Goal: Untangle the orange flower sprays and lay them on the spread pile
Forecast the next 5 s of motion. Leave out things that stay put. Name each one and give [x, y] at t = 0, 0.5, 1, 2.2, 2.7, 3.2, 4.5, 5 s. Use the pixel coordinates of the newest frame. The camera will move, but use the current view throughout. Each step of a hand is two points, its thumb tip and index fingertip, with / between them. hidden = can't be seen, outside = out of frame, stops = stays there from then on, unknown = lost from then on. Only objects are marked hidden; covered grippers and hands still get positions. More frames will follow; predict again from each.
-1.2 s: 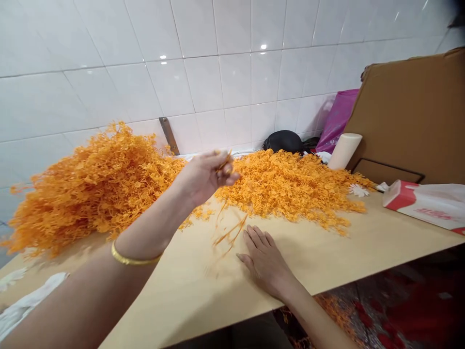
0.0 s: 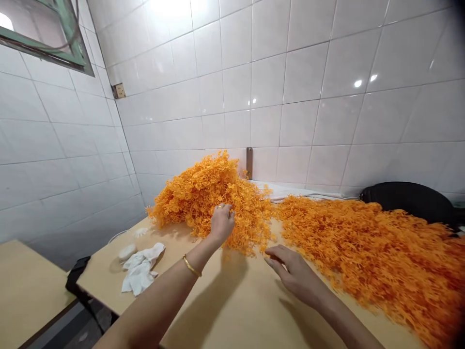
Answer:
orange flower spray: hidden hidden [238, 226] [269, 222] [279, 237] [290, 256] hidden outside
left hand: [236, 216]/[237, 216] [228, 221]/[230, 223] [231, 198]/[242, 189] [234, 207]/[235, 191] [231, 201]/[228, 180] [227, 208]/[226, 186] [238, 232]/[238, 224] [253, 250]/[254, 239]
right hand: [272, 258]/[266, 263] [245, 226]/[243, 228] [241, 228]/[234, 215] [293, 214]/[290, 217] unknown

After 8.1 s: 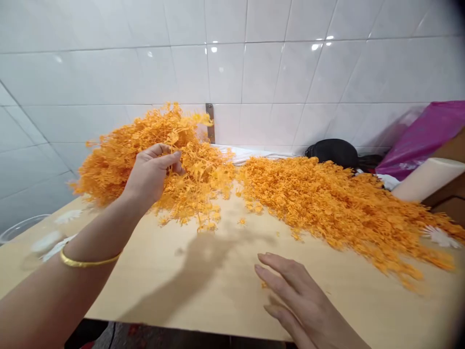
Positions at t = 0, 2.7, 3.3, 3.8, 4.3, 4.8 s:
orange flower spray: [185, 155] [358, 202] [350, 207] [343, 211] [236, 232] [238, 240]
left hand: [182, 154]/[173, 158] [283, 188]/[276, 178] [310, 244]/[295, 206] [294, 241]/[285, 205] unknown
right hand: [266, 303]/[249, 274] [373, 205]/[374, 202] unknown

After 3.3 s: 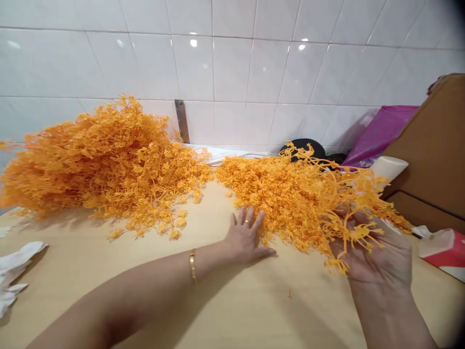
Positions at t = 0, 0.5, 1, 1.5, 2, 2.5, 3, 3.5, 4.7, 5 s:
orange flower spray: [308, 207] [300, 212] [198, 240] [203, 247] [193, 262] [196, 271] [193, 274] [195, 276] [201, 275] [201, 273]
left hand: [275, 245]/[265, 207] [257, 245]/[251, 207] unknown

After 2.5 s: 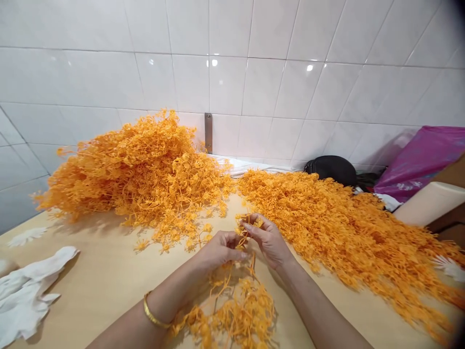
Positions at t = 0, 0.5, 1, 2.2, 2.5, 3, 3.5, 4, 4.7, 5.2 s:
orange flower spray: [236, 305] [231, 308] [232, 310] [239, 310] [240, 307] [239, 310] [241, 313] [240, 316] [238, 302] [238, 304]
left hand: [252, 254]/[251, 247] [240, 236]/[237, 233] [232, 222]/[238, 227] [246, 233]/[244, 235] [242, 233]/[242, 236] [244, 236]/[245, 238] [249, 244]/[249, 247] [239, 232]/[240, 235] [236, 227]/[241, 232] [238, 232]/[233, 236]
right hand: [246, 226]/[247, 223] [239, 230]/[239, 223] [241, 228]/[242, 226] [261, 210]/[262, 221] [271, 207]/[271, 207] [249, 218]/[253, 229] [239, 227]/[241, 234] [277, 206]/[280, 208] [248, 223]/[252, 224] [254, 218]/[258, 225]

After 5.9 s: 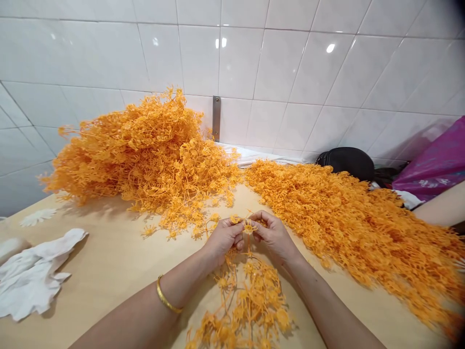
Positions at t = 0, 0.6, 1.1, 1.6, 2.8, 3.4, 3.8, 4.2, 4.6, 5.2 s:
orange flower spray: [246, 298] [249, 296] [252, 295] [248, 300] [256, 295] [245, 291] [244, 283] [247, 279] stops
left hand: [250, 222]/[246, 228] [248, 217]/[247, 224] [254, 220]/[254, 228] [262, 239]/[258, 246] [249, 217]/[242, 224] [234, 208]/[242, 210] [243, 213]/[249, 216] [248, 221]/[243, 223] [252, 224]/[245, 227] [250, 224]/[244, 224]
right hand: [249, 220]/[250, 223] [253, 215]/[257, 228] [298, 196]/[298, 207] [247, 228]/[251, 233] [258, 210]/[264, 219] [257, 215]/[254, 222] [242, 231]/[245, 232] [246, 225]/[247, 230] [254, 217]/[256, 226] [243, 228]/[246, 231]

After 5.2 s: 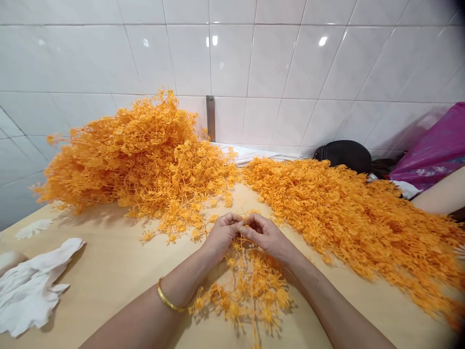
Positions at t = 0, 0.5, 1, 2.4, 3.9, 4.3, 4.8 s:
orange flower spray: [248, 281] [249, 285] [247, 280] [262, 281] [258, 270] [264, 273] [251, 273]
left hand: [249, 224]/[243, 224] [246, 217]/[247, 219] [242, 216]/[242, 216] [240, 217]/[238, 216] [247, 226]/[246, 224] [242, 222]/[241, 218] [238, 216]/[240, 218]
right hand: [242, 228]/[245, 230] [249, 229]/[244, 232] [248, 219]/[249, 224] [238, 243]/[245, 231] [259, 215]/[262, 220] [265, 209]/[262, 220] [235, 249]/[239, 240]

